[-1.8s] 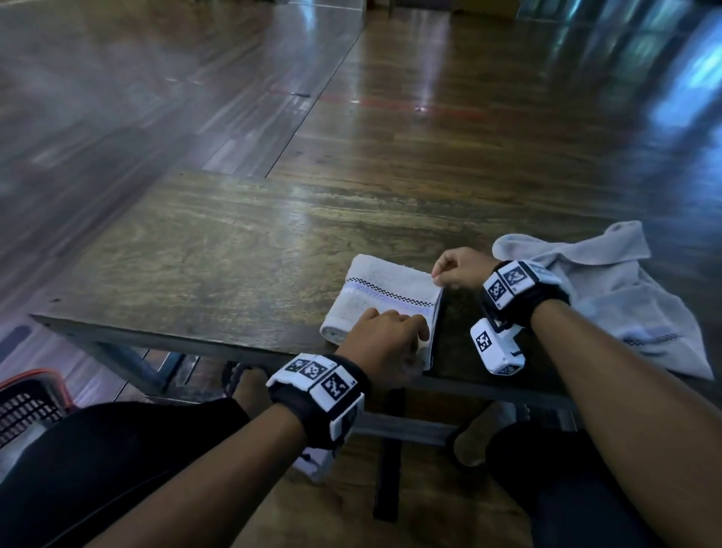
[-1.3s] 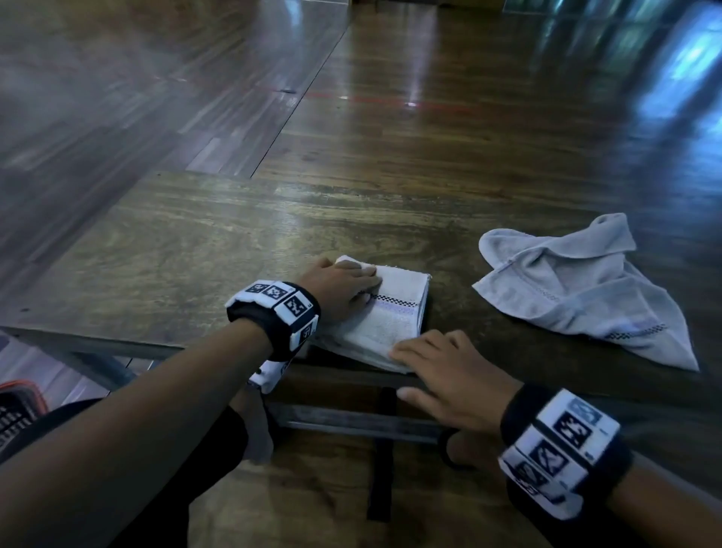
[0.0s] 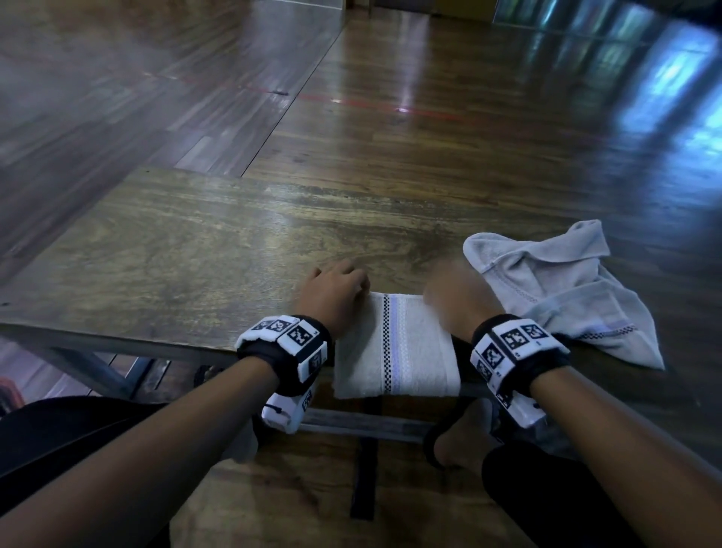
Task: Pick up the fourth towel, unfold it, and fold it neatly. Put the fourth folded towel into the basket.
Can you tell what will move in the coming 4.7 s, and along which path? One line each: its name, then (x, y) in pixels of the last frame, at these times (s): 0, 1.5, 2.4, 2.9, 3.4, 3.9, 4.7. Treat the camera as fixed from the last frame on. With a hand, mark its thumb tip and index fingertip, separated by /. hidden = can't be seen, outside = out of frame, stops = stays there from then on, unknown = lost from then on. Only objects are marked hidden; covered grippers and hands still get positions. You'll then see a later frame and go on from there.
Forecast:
white towel with checkered stripe: (396, 345) (394, 368) hidden hidden outside outside outside
left hand: (362, 287)/(365, 285) (360, 343)/(351, 353) unknown
right hand: (438, 303)/(432, 304) (437, 357)/(435, 354) unknown

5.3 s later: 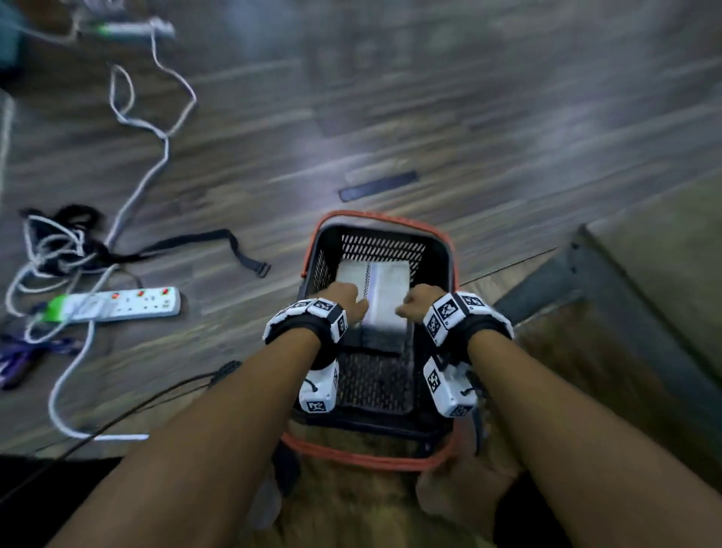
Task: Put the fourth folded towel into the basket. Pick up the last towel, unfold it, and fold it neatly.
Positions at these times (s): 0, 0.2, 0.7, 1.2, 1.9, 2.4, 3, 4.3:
left hand: (366, 297)/(351, 297) (388, 249)/(366, 253) unknown
right hand: (395, 308)/(414, 317) (448, 281)/(472, 297) unknown

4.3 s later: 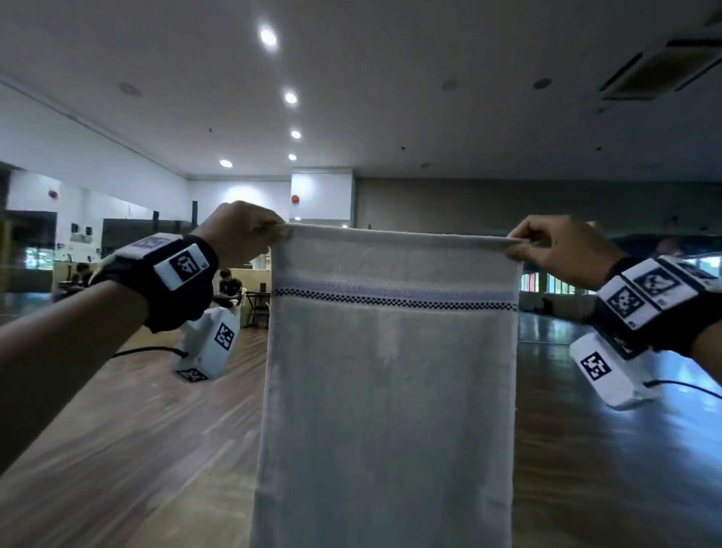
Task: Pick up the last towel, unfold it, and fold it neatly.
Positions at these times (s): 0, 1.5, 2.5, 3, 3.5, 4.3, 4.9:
white towel with checkered stripe: (390, 407) (372, 373) outside outside outside outside (384, 534)
left hand: (289, 229)/(286, 238) (284, 325)/(290, 328) outside (309, 512)/(311, 510) (322, 521)/(322, 521) (315, 506)/(314, 504) (303, 477)/(303, 476)
right hand: (503, 250)/(507, 251) (471, 322)/(470, 319) outside (440, 523)/(438, 519) (439, 536)/(435, 530) (444, 509)/(437, 507) (487, 501)/(482, 499)

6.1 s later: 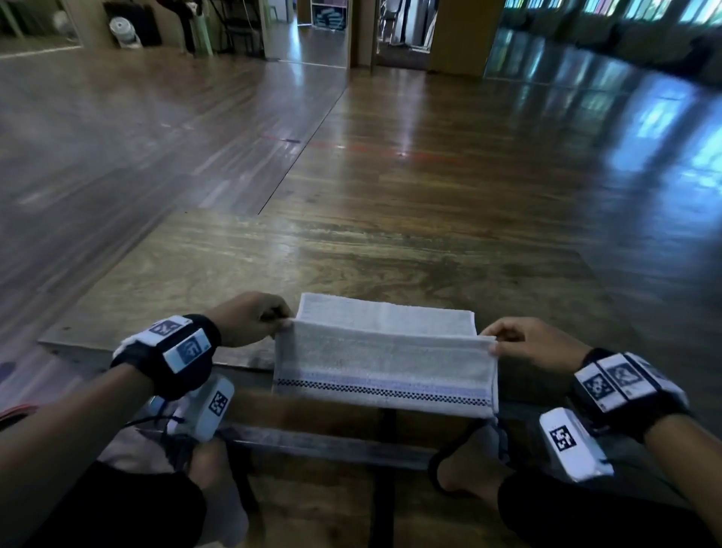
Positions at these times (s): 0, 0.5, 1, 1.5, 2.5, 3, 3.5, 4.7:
white towel with checkered stripe: (386, 353) (389, 344) (388, 341) (388, 311) (370, 330) (361, 330) (380, 320) (376, 333)
left hand: (290, 322)/(289, 324) (309, 291)/(309, 285) (308, 290)/(309, 287) (295, 325)/(297, 312) (299, 343)/(284, 353) (304, 328)/(282, 330) (360, 325)/(359, 303) (360, 322)/(373, 304)
right hand: (490, 350)/(482, 343) (473, 315)/(468, 310) (469, 311)/(464, 305) (489, 345)/(483, 342) (349, 280)/(340, 277) (318, 281)/(318, 277) (391, 248)/(392, 263) (401, 380)/(393, 374)

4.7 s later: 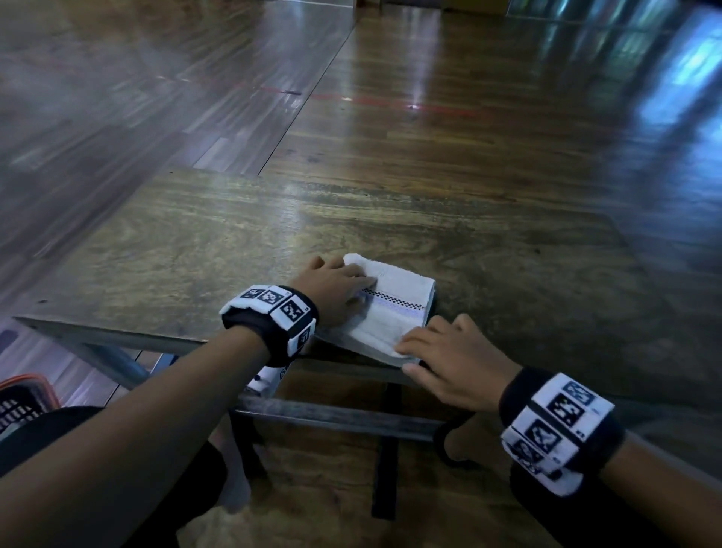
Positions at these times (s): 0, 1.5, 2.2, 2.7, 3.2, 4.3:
white towel with checkered stripe: (380, 308) (410, 351) (408, 349) (407, 346) (407, 350) (339, 392)
left hand: (362, 297)/(377, 277) (353, 294)/(356, 294) (397, 341)/(382, 302) (362, 317)/(351, 294) (366, 342)/(347, 359) (71, 448)/(87, 402)
right hand: (406, 365)/(398, 354) (437, 291)/(439, 291) (419, 336)/(430, 301) (463, 313)/(459, 303) (444, 333)/(450, 350) (533, 377)/(478, 336)

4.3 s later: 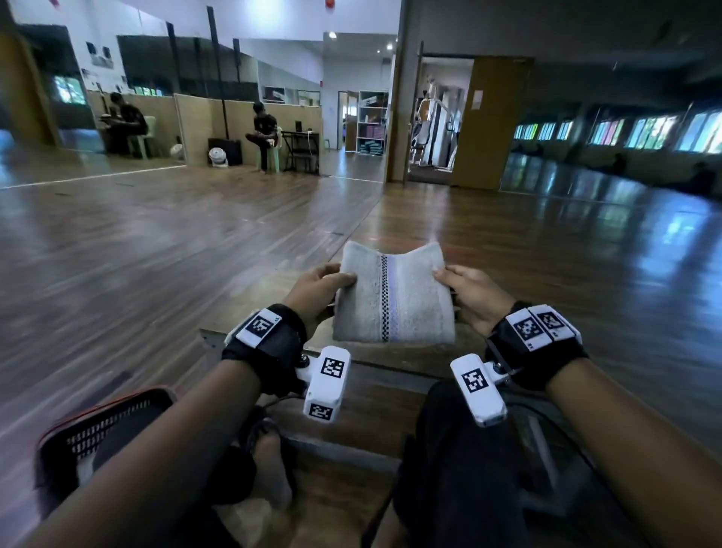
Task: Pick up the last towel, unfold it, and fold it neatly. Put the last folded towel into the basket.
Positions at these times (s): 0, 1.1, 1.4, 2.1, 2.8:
white towel with checkered stripe: (394, 296) (111, 336) (118, 446) (112, 450) (123, 455)
left hand: (353, 277)/(356, 271) (34, 335)/(30, 325) (66, 460)/(68, 450) (81, 453)/(81, 455) (112, 458)/(93, 447)
right hand: (431, 269)/(426, 272) (157, 294)/(149, 296) (159, 409)/(157, 409) (137, 425)/(136, 431) (128, 451)/(134, 426)

